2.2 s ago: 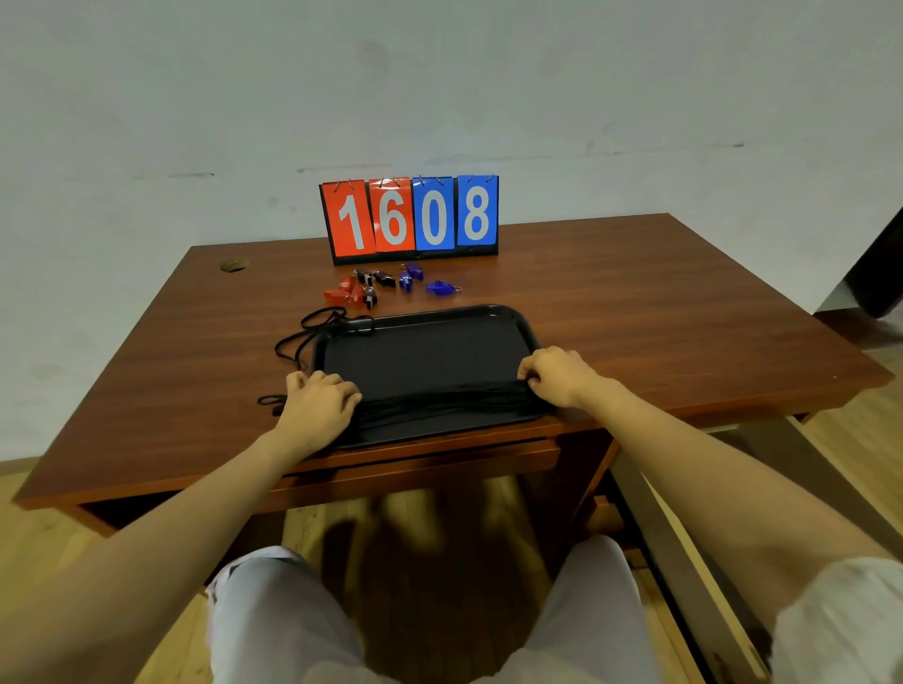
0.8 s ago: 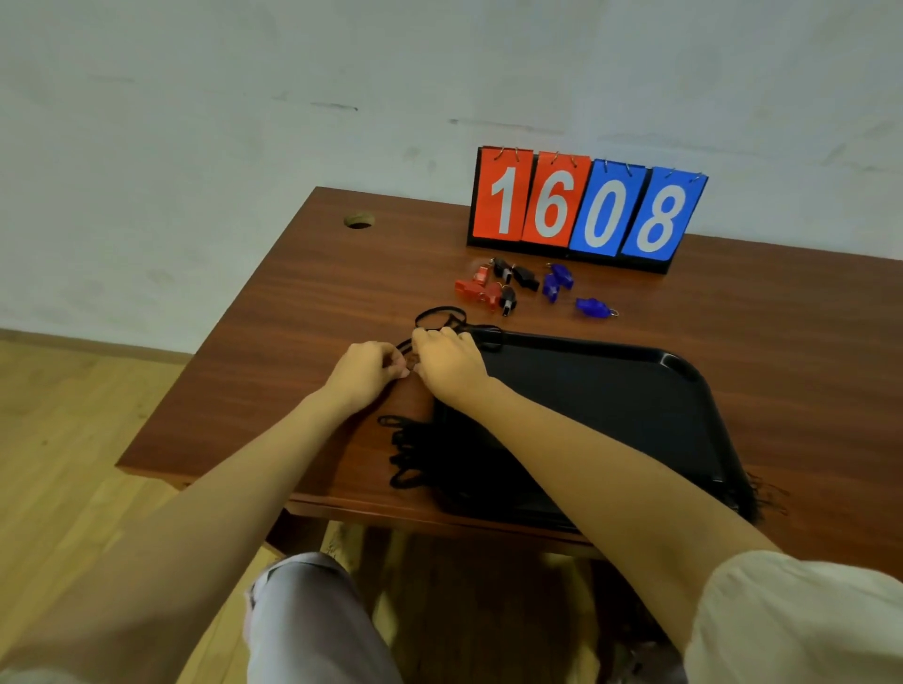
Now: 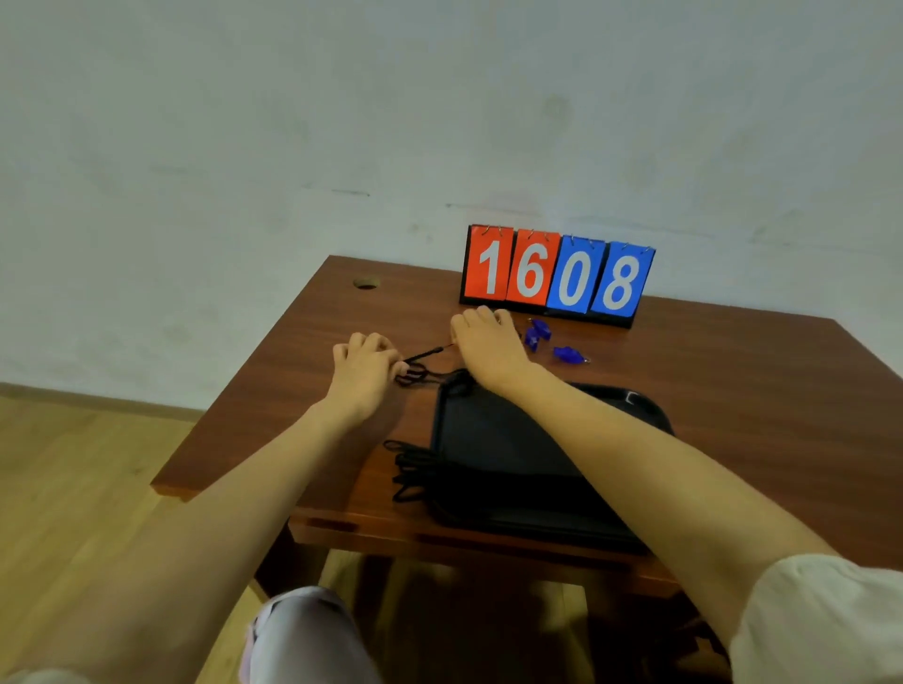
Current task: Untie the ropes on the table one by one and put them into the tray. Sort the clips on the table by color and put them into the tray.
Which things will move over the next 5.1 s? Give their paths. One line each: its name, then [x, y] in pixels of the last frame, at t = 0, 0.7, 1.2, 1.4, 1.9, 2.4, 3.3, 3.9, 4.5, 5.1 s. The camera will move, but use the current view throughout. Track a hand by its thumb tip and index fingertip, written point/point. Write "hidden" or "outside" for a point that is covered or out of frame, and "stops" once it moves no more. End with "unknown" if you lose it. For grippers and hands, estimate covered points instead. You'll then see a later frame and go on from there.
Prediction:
black rope: [420, 367] [560, 295] [576, 400] [562, 438] [559, 475] [558, 484] [552, 482] hidden hidden hidden
red whistle-shaped clip: [460, 340] [460, 340] [460, 340] [460, 340] [460, 340] [460, 340] [460, 340] [460, 340] [461, 346] [448, 361]
left hand: [399, 356]/[398, 365] [442, 287]/[446, 301] [456, 383]/[451, 385] [443, 410]/[449, 413] [438, 441]/[443, 443] [461, 443]/[455, 442] [508, 468]/[498, 454] [485, 361]/[483, 355] [456, 343]/[448, 335] [447, 358]/[435, 357]
right hand: [470, 334]/[459, 327] [749, 300]/[734, 280] [763, 422]/[741, 398] [745, 453]/[725, 441] [722, 486]/[711, 494] [717, 487]/[708, 476] [639, 487]/[630, 464] [531, 365]/[530, 346] [480, 351]/[480, 336] [482, 366]/[475, 345]

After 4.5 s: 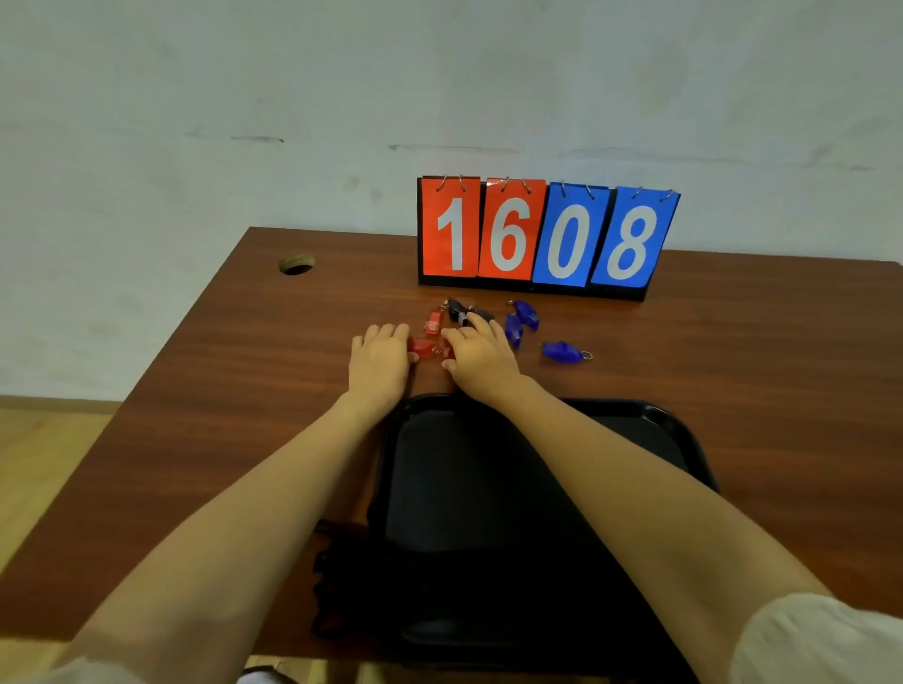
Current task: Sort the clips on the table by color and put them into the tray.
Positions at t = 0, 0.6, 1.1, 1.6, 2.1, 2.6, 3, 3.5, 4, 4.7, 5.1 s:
red whistle-shaped clip: [420, 347] [403, 372] [420, 369] [444, 422] [440, 435] [415, 438] [419, 437] [424, 433] [416, 429] stops
red whistle-shaped clip: [444, 348] [456, 347] [467, 345] [499, 416] [478, 427] [460, 428] [449, 425] stops
red whistle-shaped clip: [433, 323] [433, 323] [433, 323] [433, 323] [433, 323] [433, 323] [433, 323] [433, 323] [434, 316] [435, 334] [491, 384]
black whistle-shaped clip: [469, 361] [469, 361] [469, 361] [469, 361] [469, 361] [469, 361] [469, 361] [469, 361] [470, 356] [473, 355] [520, 365]
left hand: [411, 347]/[402, 335] [398, 375]/[384, 371] [425, 374]/[410, 360] [456, 431]/[418, 402] [436, 450]/[443, 402] [412, 446]/[421, 404] [410, 442]/[425, 407] [420, 442]/[436, 398] [434, 348]/[446, 316] [445, 338]/[445, 324] [497, 394]/[508, 384]
right hand: [444, 355]/[445, 331] [447, 380]/[438, 347] [460, 359]/[465, 316] [490, 436]/[491, 392] [469, 452]/[466, 407] [451, 454]/[447, 412] [447, 453]/[438, 404] [459, 433]/[448, 409] [460, 370]/[475, 327] [462, 365]/[469, 340] [502, 376]/[517, 340]

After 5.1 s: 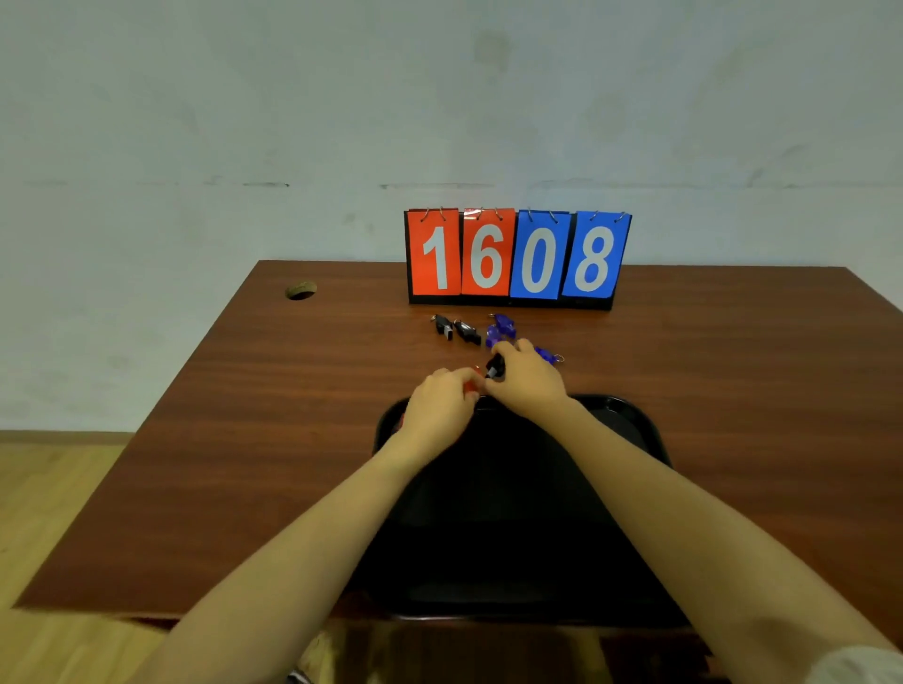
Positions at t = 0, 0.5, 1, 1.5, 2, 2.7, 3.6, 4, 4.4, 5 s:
red whistle-shaped clip: [471, 385] [479, 407] [486, 429] [477, 431] [459, 431] [460, 431] [455, 423] stops
black whistle-shaped clip: [495, 367] [537, 413] [544, 418] [525, 424] [490, 425] [481, 423] stops
black whistle-shaped clip: [443, 326] [443, 326] [443, 326] [443, 326] [443, 326] [443, 326] [443, 326] [447, 326] [443, 357] [494, 381]
black whistle-shaped clip: [467, 331] [467, 331] [467, 331] [467, 331] [467, 331] [467, 331] [467, 331] [459, 329] [451, 342] [541, 364]
left hand: [473, 389]/[483, 382] [504, 426]/[495, 400] [496, 428]/[477, 404] [481, 437]/[480, 400] [457, 435]/[460, 406] [456, 434]/[460, 406] [438, 335]/[437, 311] [451, 333]/[446, 317] [429, 354]/[439, 352] [507, 399]/[499, 358]
right hand: [478, 376]/[492, 346] [526, 423]/[529, 390] [532, 425]/[534, 394] [515, 436]/[510, 396] [490, 437]/[473, 398] [482, 439]/[469, 397] [479, 337]/[475, 307] [464, 334]/[464, 317] [459, 339]/[457, 333] [537, 368]/[542, 349]

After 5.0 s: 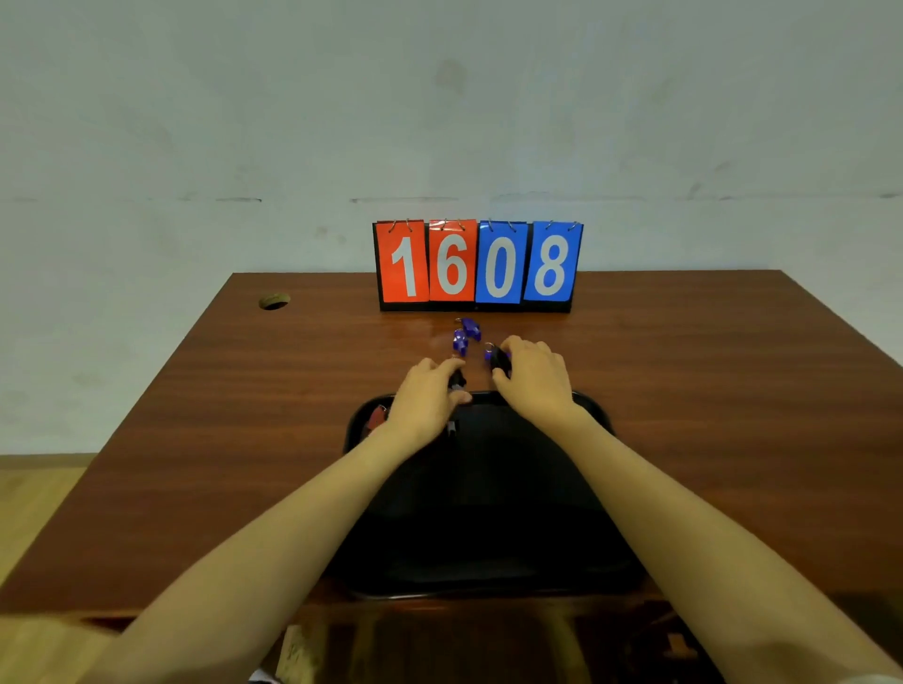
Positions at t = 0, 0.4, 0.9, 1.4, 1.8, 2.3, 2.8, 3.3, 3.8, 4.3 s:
black whistle-shaped clip: [457, 378] [496, 421] [492, 430] [477, 420] stops
black whistle-shaped clip: [501, 361] [533, 387] [523, 401] [511, 410] [498, 413] [492, 412] [493, 414] stops
blue whistle-shaped clip: [491, 357] [491, 357] [491, 357] [491, 357] [491, 357] [491, 357] [491, 357] [491, 357] [504, 355] [528, 347]
left hand: [469, 393]/[462, 356] [511, 440]/[500, 409] [499, 437]/[493, 406] [486, 425]/[476, 403] [485, 424]/[477, 404] [486, 425]/[475, 404] [480, 425]/[473, 393] [456, 362]/[458, 340] [455, 353]/[457, 347] [455, 358]/[463, 349]
right hand: [496, 363]/[501, 346] [530, 391]/[534, 371] [523, 404]/[526, 391] [509, 414]/[515, 399] [498, 413]/[509, 402] [495, 414]/[505, 400] [495, 398]/[507, 395] [517, 354]/[509, 328] [511, 357]/[505, 343] [528, 347]/[519, 328]

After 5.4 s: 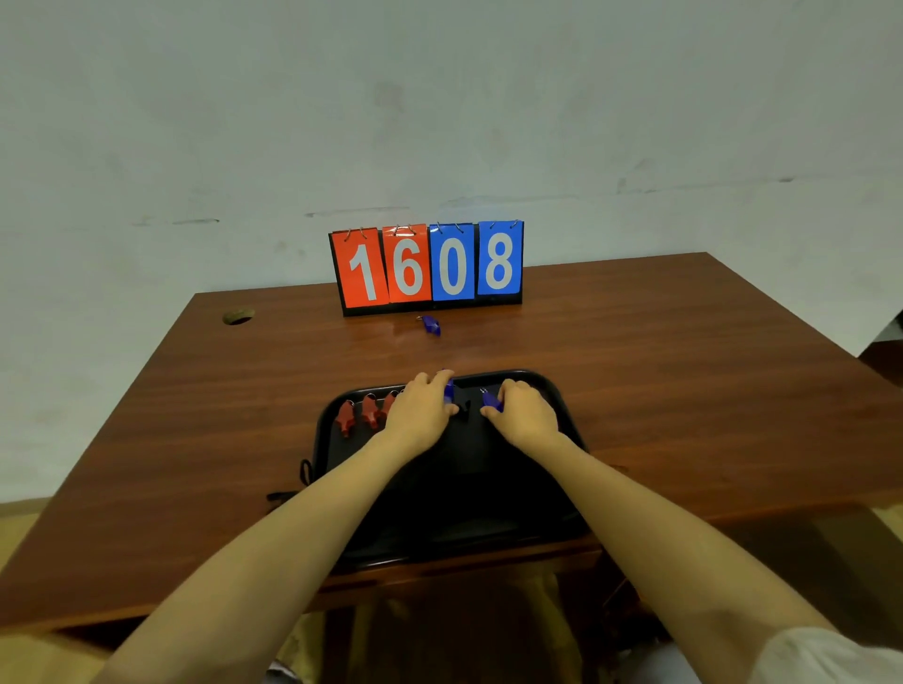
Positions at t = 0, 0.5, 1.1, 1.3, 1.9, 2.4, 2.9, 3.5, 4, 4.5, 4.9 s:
blue whistle-shaped clip: [450, 392] [445, 399] [463, 391] [475, 385] [482, 395] stops
blue whistle-shaped clip: [491, 401] [484, 390] [481, 394] [483, 384] [495, 382] [507, 394] stops
left hand: [456, 404]/[449, 367] [455, 412]/[450, 377] [482, 410]/[471, 372] [484, 407]/[478, 367] [470, 395]/[478, 357] [454, 411]/[460, 383] [461, 409]/[462, 386] [459, 406]/[459, 368] [420, 349]/[416, 330] [430, 335]/[425, 328] [440, 329]/[441, 332]
right hand: [484, 405]/[502, 399] [472, 391]/[495, 394] [478, 385]/[478, 377] [478, 393]/[481, 374] [495, 402]/[500, 381] [505, 402]/[516, 394] [503, 401]/[514, 390] [497, 379]/[500, 360] [451, 342]/[448, 319] [432, 330]/[437, 316] [446, 338]/[448, 330]

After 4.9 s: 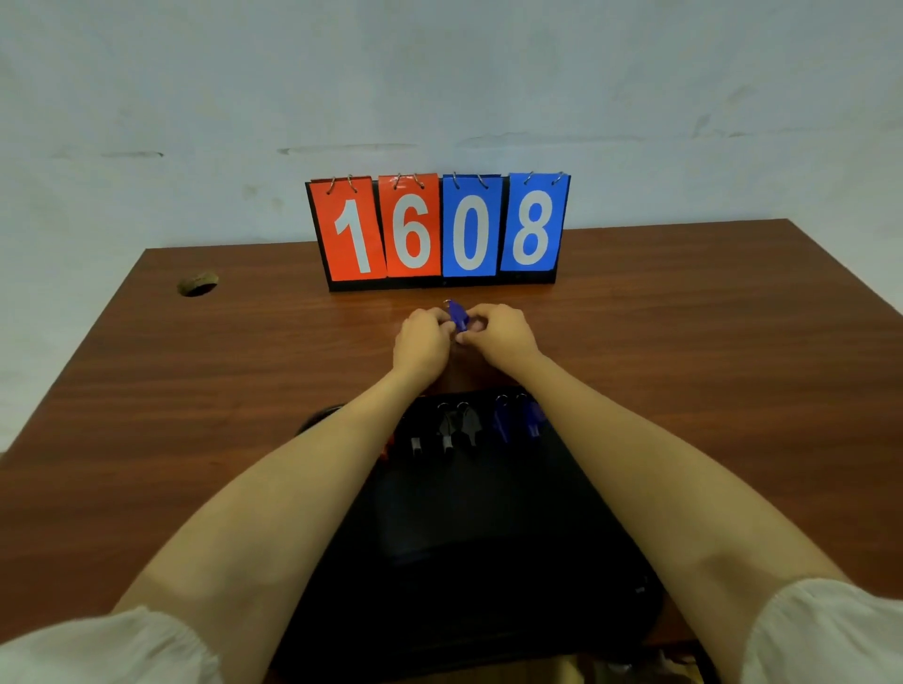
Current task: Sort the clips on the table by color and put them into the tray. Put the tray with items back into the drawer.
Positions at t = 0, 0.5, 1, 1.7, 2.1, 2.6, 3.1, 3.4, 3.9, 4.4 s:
blue whistle-shaped clip: [459, 316] [581, 407] [612, 479] outside stops
black plastic tray: [463, 516] [463, 516] [463, 516] [463, 516] [460, 519] [446, 537] [475, 517] [468, 495] [474, 461] [520, 481]
left hand: [450, 323]/[451, 325] [533, 393]/[534, 373] [524, 445]/[535, 404] [509, 477]/[520, 444] [531, 605]/[525, 576] [476, 637]/[459, 602] [407, 538]/[371, 505] [389, 507]/[347, 484] [375, 458]/[344, 428] [400, 481]/[388, 424]
right hand: [457, 336]/[460, 323] [552, 399]/[565, 384] [565, 438]/[579, 420] [578, 444]/[584, 403] [621, 477]/[602, 435] [621, 543]/[630, 480] [595, 564]/[684, 506] [591, 469]/[600, 444] [577, 412]/[566, 399] [624, 443]/[613, 434]

